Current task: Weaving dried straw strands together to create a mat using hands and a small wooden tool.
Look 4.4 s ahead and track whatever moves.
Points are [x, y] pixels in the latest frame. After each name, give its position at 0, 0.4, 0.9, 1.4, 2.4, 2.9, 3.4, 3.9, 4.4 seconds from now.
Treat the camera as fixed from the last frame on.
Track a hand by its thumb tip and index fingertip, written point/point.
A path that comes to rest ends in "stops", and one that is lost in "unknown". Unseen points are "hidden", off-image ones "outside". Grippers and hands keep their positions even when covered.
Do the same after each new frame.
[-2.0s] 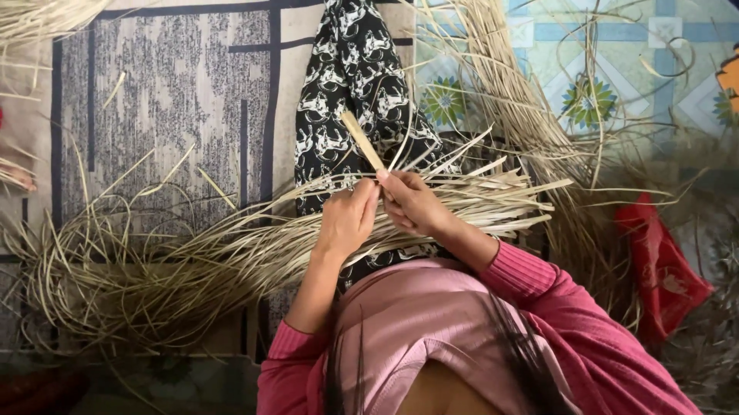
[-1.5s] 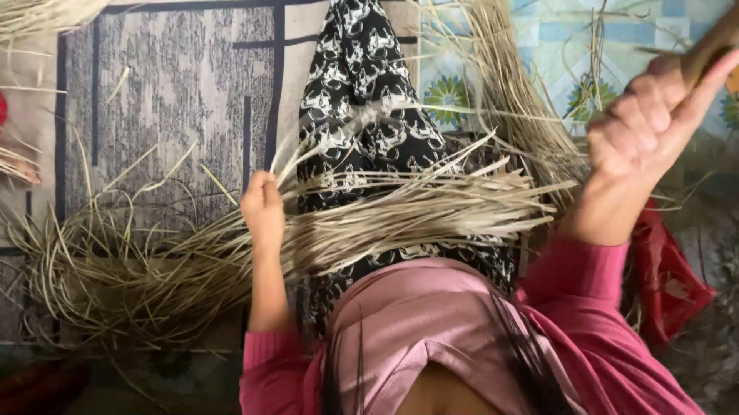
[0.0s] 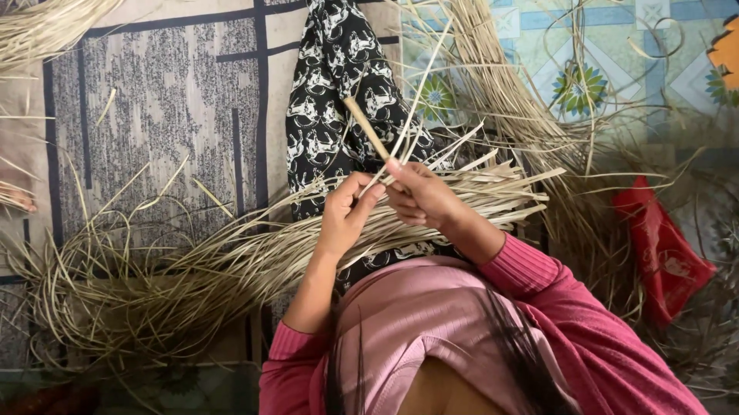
flat wooden scraper tool: [368, 130] [479, 78] [356, 142] [360, 132] [499, 39] [382, 12] [355, 90] [344, 127] [345, 136]
small bunch of dried straw strands: [406, 133] [390, 146] [379, 131] [382, 126] [387, 153] [347, 103] [397, 105] [412, 110] [393, 144]
left hand: [383, 187]/[384, 193] [332, 189]/[335, 191] [343, 170]/[350, 175] [365, 186]/[368, 195] [297, 208]/[302, 209] [360, 162]/[357, 136] [401, 190]/[388, 168] [369, 172]/[369, 170] [373, 182]/[375, 191]
right hand: [396, 159]/[405, 187] [496, 91]/[494, 109] [374, 182]/[378, 183] [383, 156]/[389, 183] [517, 72]/[510, 112] [391, 38]/[393, 62] [381, 130]/[376, 127] [366, 155]/[365, 166] [375, 156]/[389, 187]

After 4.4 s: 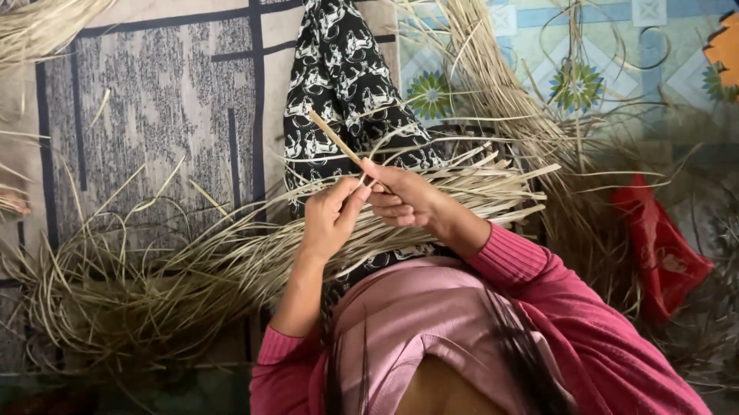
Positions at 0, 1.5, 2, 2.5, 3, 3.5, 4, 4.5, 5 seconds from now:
flat wooden scraper tool: [338, 142] [333, 143] [335, 137] [355, 124] [426, 76] [351, 121] [352, 122] [435, 107] [362, 112]
small bunch of dried straw strands: [387, 150] [361, 134] [361, 161] [360, 164] [372, 150] [387, 128] [370, 155] [368, 118] [378, 134]
left hand: [367, 189]/[369, 198] [332, 156]/[332, 146] [339, 168]/[343, 159] [335, 167]/[339, 159] [305, 175]/[305, 168] [350, 147]/[355, 147] [343, 162]/[350, 157] [335, 142]/[333, 138] [362, 148]/[368, 145]
right hand: [369, 162]/[383, 193] [345, 140]/[342, 177] [351, 147]/[359, 180] [382, 135]/[389, 164] [453, 96]/[457, 129] [378, 135]/[353, 168] [383, 133]/[387, 168] [465, 91]/[433, 121] [382, 131]/[382, 166]

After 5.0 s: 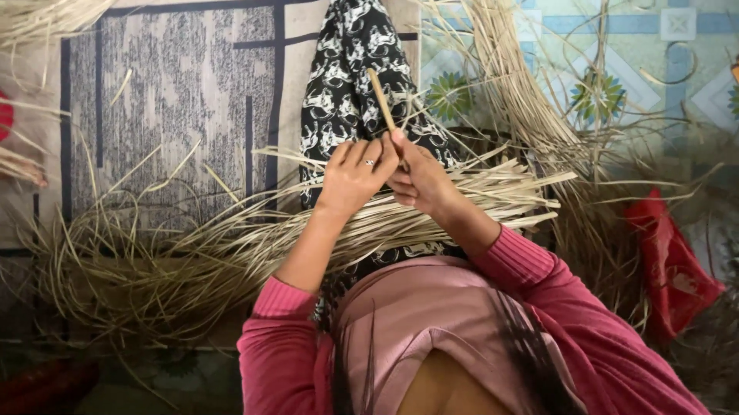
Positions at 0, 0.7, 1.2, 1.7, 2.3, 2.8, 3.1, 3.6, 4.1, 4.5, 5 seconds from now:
flat wooden scraper tool: [383, 106] [500, 40] [437, 90] [362, 128] [348, 135] [401, 99] [489, 48] [346, 134] [365, 126] [443, 72] [345, 138]
small bunch of dried straw strands: [398, 129] [381, 121] [351, 108] [372, 136] [391, 143] [375, 161] [394, 132] [397, 142] [366, 173] [346, 157] [381, 145]
left hand: [380, 143]/[387, 140] [293, 161]/[296, 168] [311, 149]/[312, 148] [338, 153]/[341, 154] [359, 173]/[361, 175] [326, 185]/[328, 185] [290, 171]/[290, 181] [355, 175]/[358, 176] [319, 198]/[320, 198] [238, 197]/[235, 202] [351, 183]/[355, 179]
right hand: [403, 126]/[400, 161] [515, 65]/[492, 97] [443, 97]/[439, 127] [363, 151]/[360, 170] [364, 151]/[375, 184] [425, 106]/[430, 147] [508, 73]/[492, 110] [360, 158]/[369, 191] [387, 146]/[391, 183] [460, 98]/[454, 134] [362, 174]/[356, 186]

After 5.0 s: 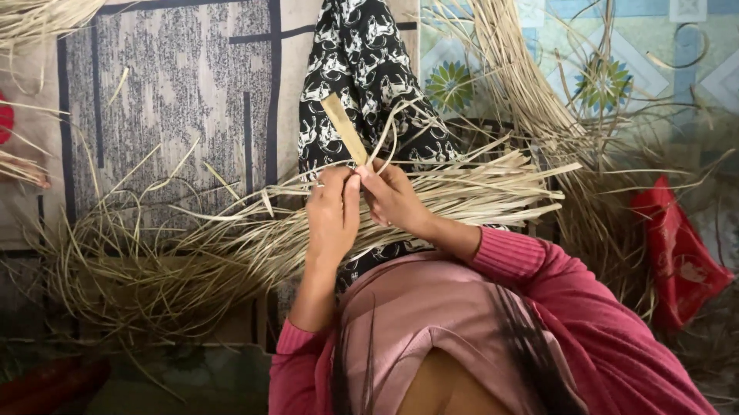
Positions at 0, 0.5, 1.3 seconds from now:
flat wooden scraper tool: [346, 131] [345, 145] [441, 57]
small bunch of dried straw strands: [383, 138] [384, 156] [380, 98]
left hand: [353, 178]/[357, 174] [354, 195]/[353, 201] [339, 162]/[338, 173]
right hand: [365, 168]/[358, 181] [376, 166]/[387, 199] [461, 64]/[429, 67]

